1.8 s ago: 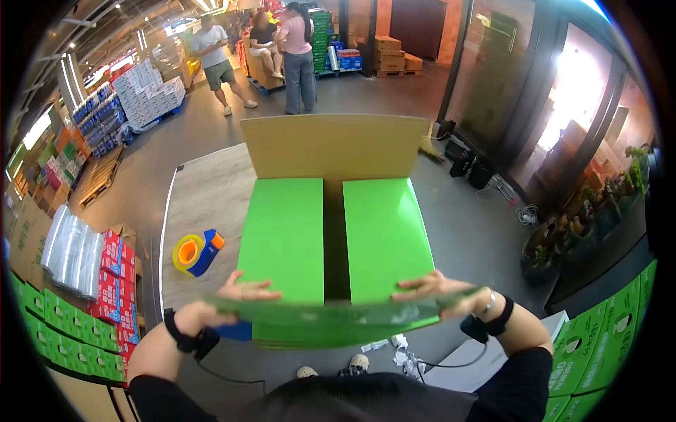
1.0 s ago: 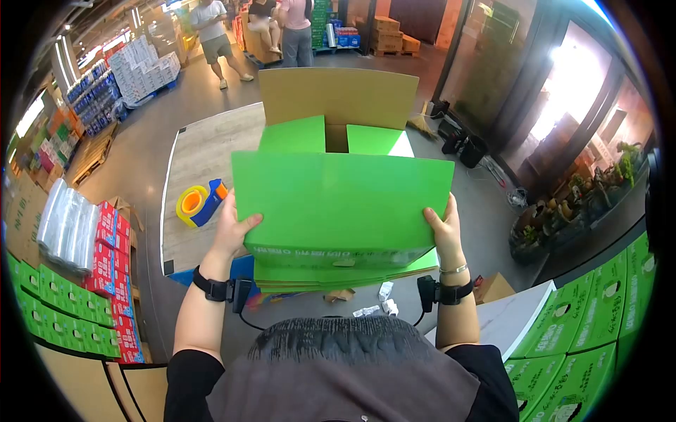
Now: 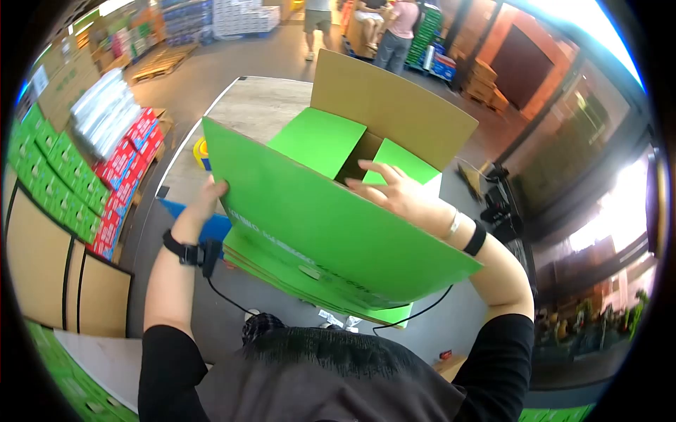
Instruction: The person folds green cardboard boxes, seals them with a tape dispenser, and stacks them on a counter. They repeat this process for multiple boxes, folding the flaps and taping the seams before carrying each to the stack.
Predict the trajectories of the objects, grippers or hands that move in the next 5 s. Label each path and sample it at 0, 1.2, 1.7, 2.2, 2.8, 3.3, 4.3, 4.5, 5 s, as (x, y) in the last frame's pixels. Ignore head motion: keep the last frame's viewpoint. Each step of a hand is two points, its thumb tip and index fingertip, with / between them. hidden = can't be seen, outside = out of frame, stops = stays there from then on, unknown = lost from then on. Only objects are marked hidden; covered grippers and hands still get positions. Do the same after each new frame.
green cardboard box: (338, 206) (348, 217) (348, 218) (344, 215) (341, 212) (327, 196) (348, 199) (352, 199) (364, 209)
blue and orange tape dispenser: (202, 154) (202, 154) (202, 154) (202, 154) (202, 154) (202, 154) (288, 60) (378, 138) (392, 168)
left hand: (223, 182)/(240, 175) (351, 235)/(336, 194) (351, 235)/(335, 195) (348, 237)/(335, 195) (348, 235)/(334, 195) (243, 167)/(243, 152) (255, 48)/(280, 61) (357, 112)/(366, 134) (394, 144)/(383, 163)
right hand: (373, 224)/(353, 193) (422, 123)/(418, 107) (379, 214)/(378, 175) (380, 218)/(378, 175) unknown

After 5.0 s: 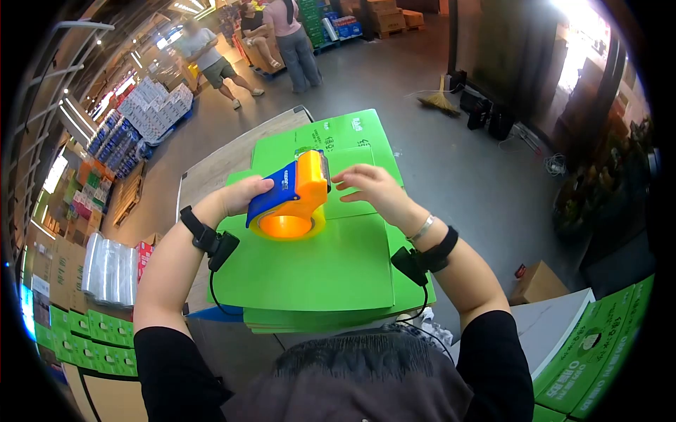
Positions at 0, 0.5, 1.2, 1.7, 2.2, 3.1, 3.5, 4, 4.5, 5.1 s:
blue and orange tape dispenser: (290, 197) (295, 197) (281, 195) (280, 197) (279, 197) (283, 199) (286, 198) (270, 190) (302, 196) (322, 201)
left hand: (273, 178)/(290, 192) (279, 179)/(293, 191) (259, 181)/(283, 184) (258, 182)/(281, 184) (257, 183)/(279, 185) (261, 187)/(281, 190) (265, 183)/(283, 191) (250, 178)/(263, 190) (302, 183)/(288, 191) (325, 194)/(297, 194)
right hand: (346, 177)/(333, 179) (358, 165)/(335, 174) (315, 214)/(318, 190) (317, 205)/(316, 188) (319, 207)/(323, 194) (332, 188)/(333, 179) (330, 190)/(328, 199) (372, 162)/(372, 176) (419, 198)/(419, 207) (419, 210)/(418, 217)

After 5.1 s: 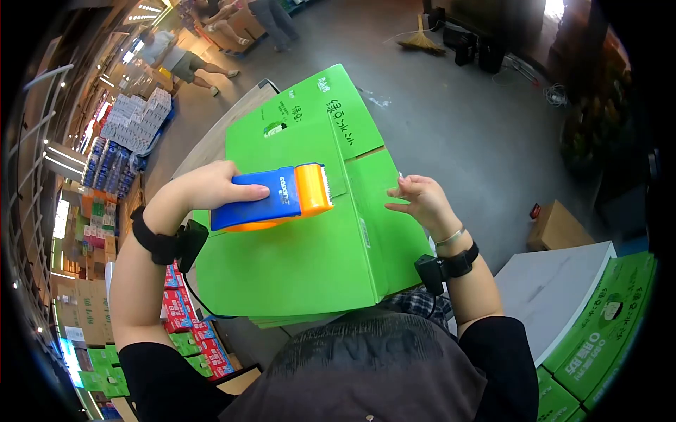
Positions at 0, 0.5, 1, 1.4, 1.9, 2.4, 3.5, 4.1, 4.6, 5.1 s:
green cardboard box: (287, 224) (287, 224) (286, 224) (280, 231) (253, 240) (253, 248) (248, 237) (193, 265) stops
blue and orange tape dispenser: (271, 197) (277, 195) (269, 196) (236, 213) (158, 252) (153, 254) (175, 263) stops
left hand: (265, 193)/(245, 195) (272, 190)/(255, 188) (276, 189)/(261, 179) (244, 190)/(232, 188) (165, 224)/(176, 227) (155, 232)/(168, 233) (176, 252)/(188, 253) (187, 253)/(191, 249) (191, 248)/(193, 242) (200, 259)/(194, 253)
right hand: (400, 177)/(400, 186) (364, 200)/(374, 209) (339, 222)/(332, 176) (342, 219)/(332, 178) (332, 218)/(326, 180) (307, 207)/(327, 180) (290, 211)/(320, 183) (187, 258)/(189, 251) stops

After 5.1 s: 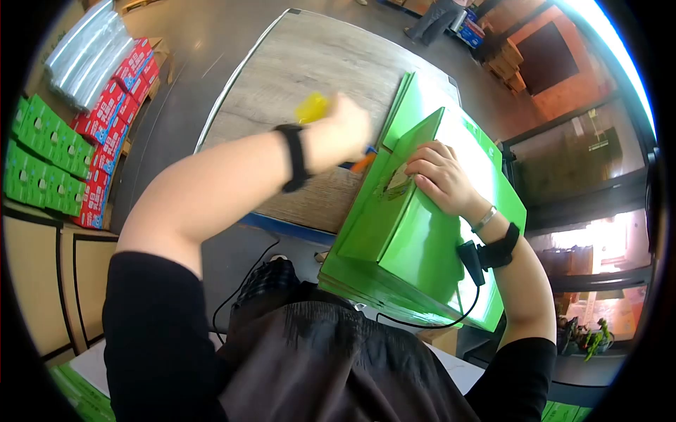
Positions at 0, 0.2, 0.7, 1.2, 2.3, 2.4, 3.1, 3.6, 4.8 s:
green cardboard box: (433, 206) (461, 210) (465, 227) (492, 234) (502, 255) (511, 261) (501, 242) (497, 233) (478, 221)
blue and orange tape dispenser: (336, 135) (321, 131) (373, 161) stops
left hand: (353, 160)/(343, 140) (327, 155)/(307, 138) (450, 165)/(418, 160) (484, 179)/(468, 167) (391, 228)/(393, 210) (381, 239)/(386, 210) (404, 226)/(394, 195) (420, 206)/(425, 169) (423, 211)/(422, 176)
right hand: (416, 178)/(412, 172) (442, 148)/(427, 132) (528, 253)/(516, 257) (545, 259)/(531, 260) (528, 313)/(527, 288) (530, 341)/(531, 308) (512, 306)/(513, 287) (557, 217)/(581, 191) (494, 235)/(503, 220)

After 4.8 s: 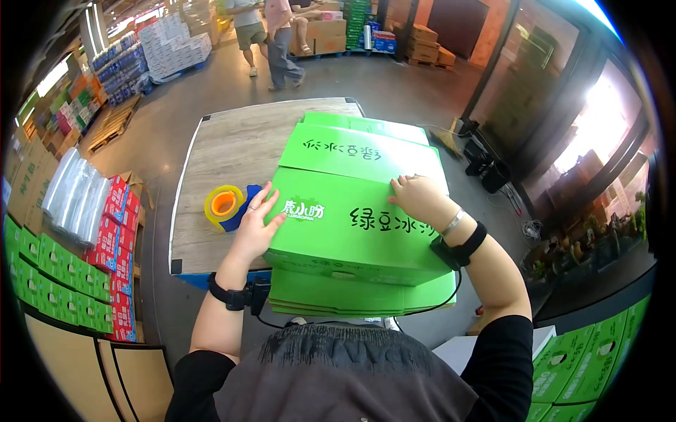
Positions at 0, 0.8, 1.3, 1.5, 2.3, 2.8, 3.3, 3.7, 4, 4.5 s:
green cardboard box: (359, 198) (348, 195) (354, 197) (359, 195) (383, 200) (383, 200) (383, 200) (383, 200) (383, 200) (377, 202)
blue and orange tape dispenser: (231, 206) (225, 198) (235, 176) (280, 121) (456, 168) (450, 166) (421, 167) (425, 167) (424, 167) (430, 163)
left hand: (284, 216)/(276, 193) (241, 222)/(224, 205) (229, 179)/(221, 187) (248, 126)/(257, 133) (426, 152)/(405, 161) (425, 149)/(402, 157) (405, 157)/(377, 157) (412, 158)/(381, 158) (412, 159)/(381, 157) (421, 158)/(390, 155)
right hand: (392, 201)/(397, 183) (383, 208)/(387, 185) (383, 209)/(387, 186) (389, 210)/(389, 188) (468, 169)/(456, 172) (478, 182)/(474, 186) (463, 208)/(460, 210) (438, 210)/(431, 216) (444, 210)/(447, 210) (439, 216)/(442, 185)

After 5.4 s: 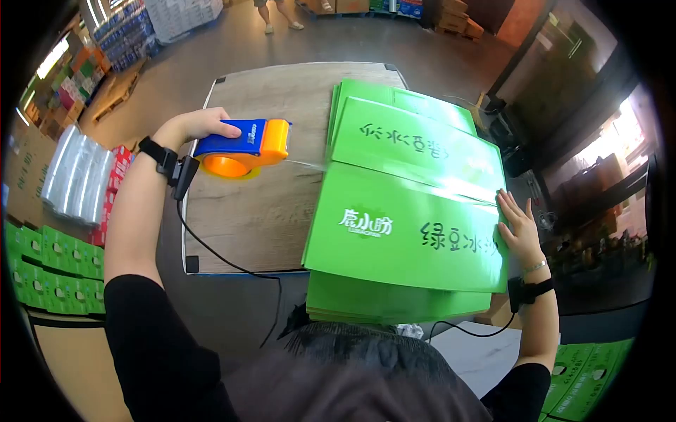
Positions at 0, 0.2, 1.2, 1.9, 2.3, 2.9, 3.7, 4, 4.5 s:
green cardboard box: (407, 193) (400, 195) (398, 195) (381, 191) (405, 193) (420, 205) (427, 210) (421, 205) (427, 210)
blue and orange tape dispenser: (241, 147) (249, 166) (292, 174) (248, 178) (254, 182) stops
left hand: (238, 134)/(231, 143) (251, 156)/(245, 162) (305, 157)/(308, 139) (264, 186)/(247, 177) (324, 167)/(315, 159) (343, 163)/(358, 172) (440, 233)/(444, 187) (451, 234)/(450, 191) (431, 228)/(441, 191)
right hand: (502, 225)/(500, 195) (501, 226)/(499, 194) (487, 218)/(499, 193) (445, 213)/(458, 167) (419, 183)/(411, 162) (494, 203)/(496, 210) (473, 233)/(469, 201) (459, 226)/(453, 196) (484, 228)/(470, 206)

